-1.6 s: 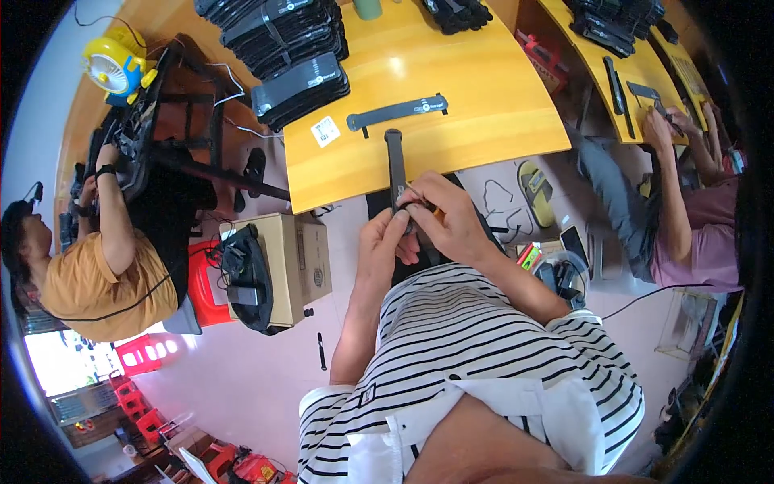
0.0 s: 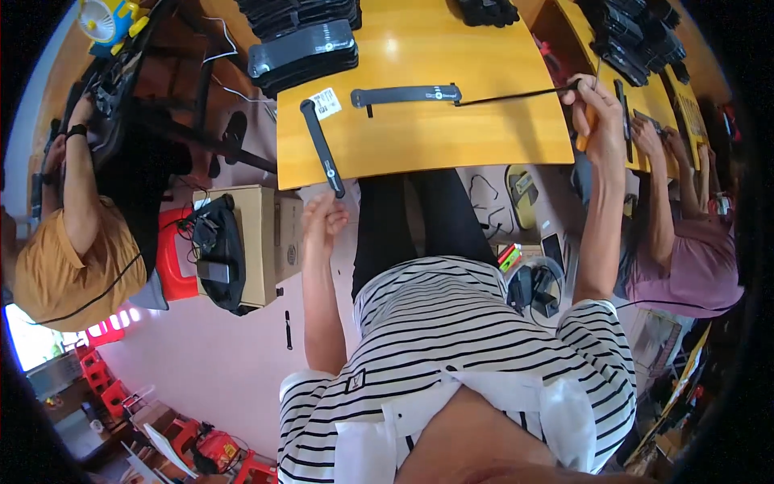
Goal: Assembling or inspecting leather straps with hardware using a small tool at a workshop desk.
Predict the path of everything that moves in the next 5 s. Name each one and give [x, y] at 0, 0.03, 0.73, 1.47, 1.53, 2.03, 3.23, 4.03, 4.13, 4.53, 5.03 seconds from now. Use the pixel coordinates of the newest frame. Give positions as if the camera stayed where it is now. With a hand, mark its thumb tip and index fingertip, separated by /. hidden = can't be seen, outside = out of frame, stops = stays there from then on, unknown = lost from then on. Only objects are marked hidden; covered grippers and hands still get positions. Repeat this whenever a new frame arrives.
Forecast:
small awl with orange handle: [588, 121] [585, 128] [505, 176] [496, 108] [491, 105] [419, 103] [481, 104] [483, 110] stops
black strap with white logo: [518, 96] [518, 106] [441, 201] [381, 117] [375, 113] [364, 71] [395, 94] [404, 114] stops
left hand: [329, 194]/[334, 200] [325, 197]/[329, 202] [432, 212]/[429, 211] [366, 134]/[365, 134] [358, 125]/[357, 126] [346, 61]/[343, 68] [369, 88]/[368, 91] [353, 112]/[353, 115] stops
right hand: [583, 79]/[573, 79] [581, 85]/[570, 88] [493, 189]/[483, 175] [475, 105]/[476, 111] [468, 98]/[470, 103] [421, 108]/[418, 104] [464, 109]/[460, 113] [461, 113]/[464, 114] [462, 113]/[465, 115] stops

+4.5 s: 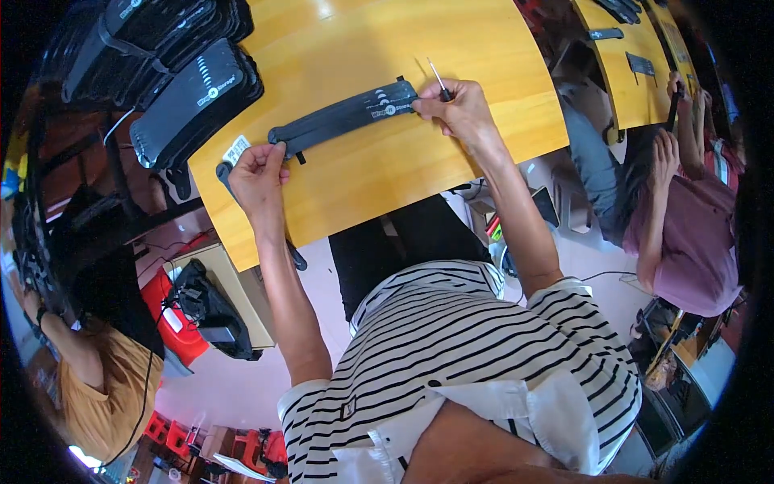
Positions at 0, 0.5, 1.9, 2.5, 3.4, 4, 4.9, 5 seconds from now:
small awl with orange handle: [445, 93] [445, 94] [442, 94] [440, 93] [434, 90] [421, 82] [417, 94] [437, 96]
left hand: [280, 145]/[279, 150] [280, 143]/[278, 150] [277, 144]/[274, 150] [278, 141]/[276, 150] [276, 139]/[276, 150] [265, 138]/[267, 146] [284, 174]/[238, 170] [276, 202]/[238, 207]
right hand: [416, 104]/[420, 104] [424, 102]/[422, 106] [419, 100]/[421, 106] [420, 99]/[423, 108] [417, 96]/[421, 103] [415, 92]/[412, 93] [413, 106]/[406, 82] [422, 109]/[416, 84]

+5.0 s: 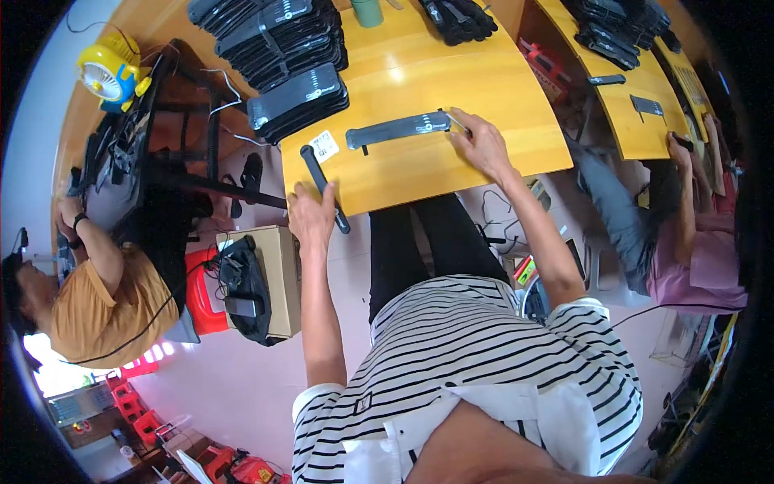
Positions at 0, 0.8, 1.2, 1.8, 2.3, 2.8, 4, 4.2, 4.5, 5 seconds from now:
small awl with orange handle: [466, 129] [416, 246] [383, 229] [386, 232] [387, 230] [391, 224] [409, 231] [404, 219] [404, 219] [406, 230]
bundle of black straps: [325, 190] [345, 202] [301, 214] [290, 226] [291, 230] [300, 234] [315, 208] [311, 214] [311, 221] [349, 185]
left hand: [335, 186]/[306, 184] [363, 214]/[370, 205] [330, 215]/[332, 206] [336, 219]/[329, 207] [336, 220]/[332, 207] [361, 216]/[348, 206] [376, 220]/[372, 204] [377, 210]/[369, 196] [378, 210]/[371, 197] [369, 200]/[381, 200]
right hand: [454, 137]/[452, 120] [397, 212]/[388, 218] [392, 230]/[366, 207] [389, 232]/[365, 204] [393, 232]/[368, 203] [395, 228]/[375, 202] [418, 235]/[396, 211] [409, 228]/[395, 201] [406, 227]/[393, 203] [415, 224]/[392, 207]

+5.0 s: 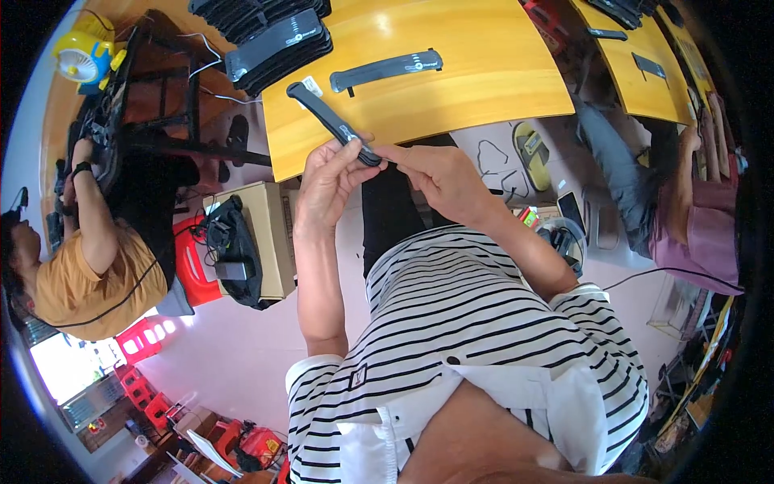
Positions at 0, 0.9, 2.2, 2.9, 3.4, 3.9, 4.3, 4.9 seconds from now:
small awl with orange handle: [397, 167] [400, 171] [446, 197] [485, 150] [614, 83] [599, 87] [489, 164] [502, 131]
bundle of black straps: [333, 122] [342, 138] [413, 177] [415, 194] [281, 182] [296, 138] stops
black strap with white logo: hidden hidden hidden [451, 139] [591, 60] [541, 56] [381, 146] [406, 141]
left hand: [355, 137]/[369, 138] [378, 169]/[375, 187] [409, 202]/[405, 220] [417, 190]/[418, 215] [295, 238]/[307, 243] [316, 175]/[341, 179] [405, 139]/[433, 145] [364, 143]/[372, 142]
right hand: [406, 161]/[380, 141] [403, 173]/[377, 164] [425, 191]/[434, 198] [490, 101]/[491, 112] [624, 51]/[622, 64] [580, 68]/[575, 59] [474, 164]/[462, 157] [473, 131]/[477, 133]

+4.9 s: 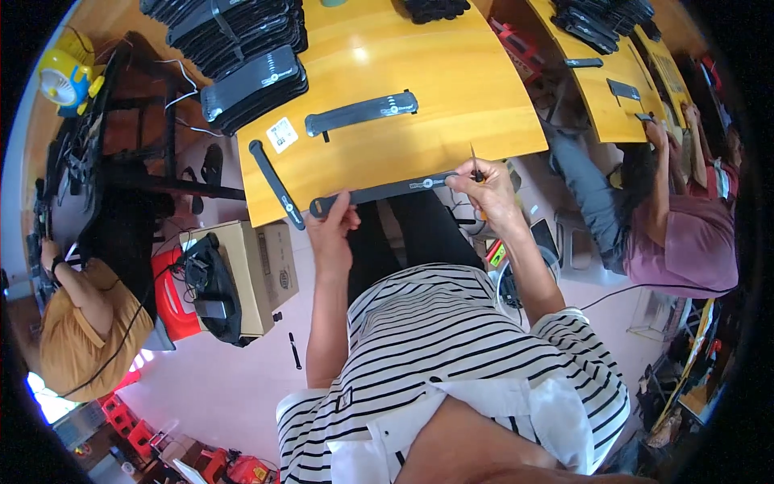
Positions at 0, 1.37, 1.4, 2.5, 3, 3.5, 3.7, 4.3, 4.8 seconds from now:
small awl with orange handle: [478, 177] [441, 109] [442, 109] [437, 110] [433, 108] [444, 103] [472, 145] [373, 219] [378, 207]
bundle of black straps: [277, 185] [277, 185] [277, 185] [277, 185] [277, 185] [277, 185] [279, 181] [308, 197] [273, 214]
black strap with white logo: [385, 191] [362, 114] stops
left hand: [343, 192]/[350, 190] [315, 131]/[311, 135] [316, 130]/[311, 135] [315, 131]/[311, 137] [316, 132]/[310, 137] [294, 137]/[295, 139] [277, 173]/[262, 175] [330, 195]/[322, 192] [304, 211]/[308, 201]
right hand: [450, 178]/[454, 179] [422, 113]/[428, 117] [422, 113]/[429, 117] [420, 112]/[427, 118] [421, 110]/[427, 114] [431, 106]/[434, 111] [454, 140]/[453, 145] [357, 218]/[358, 212] [375, 209]/[359, 204]

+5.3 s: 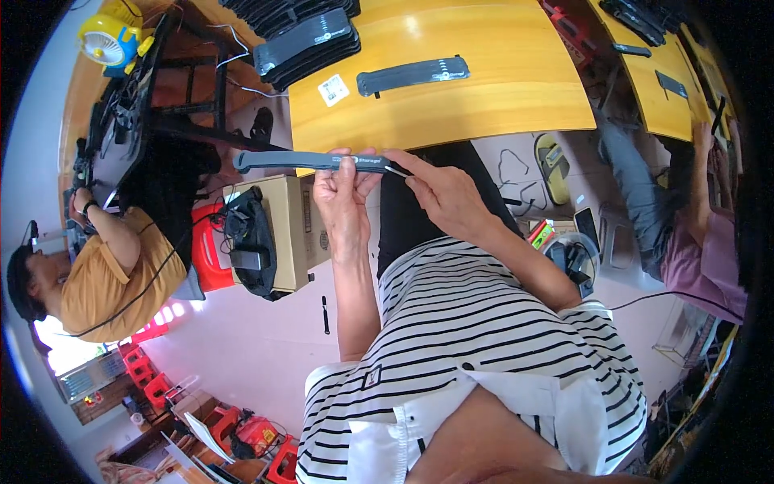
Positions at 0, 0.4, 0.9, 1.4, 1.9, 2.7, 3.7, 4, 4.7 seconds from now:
small awl with orange handle: [408, 177] [412, 178] [415, 175] [415, 177] [419, 168] [429, 175] [424, 188] [430, 192] [460, 205]
bundle of black straps: [311, 160] [312, 158] [312, 167] [319, 170] [335, 191] [336, 145] [361, 142] [371, 136] [396, 154]
left hand: [346, 158]/[347, 149] [347, 158]/[349, 148] [358, 160]/[356, 149] [382, 154]/[370, 150] [396, 149]/[380, 149] [401, 160]/[393, 153] [413, 184]/[415, 191] [410, 194]/[415, 199] [405, 204]/[409, 224]
right hand: [411, 182]/[392, 151] [414, 183]/[395, 148] [420, 182]/[396, 149] [424, 181]/[400, 148] [420, 177]/[407, 145] [431, 173]/[415, 154] [437, 193]/[413, 173] [440, 196]/[409, 181] [432, 222]/[438, 202]

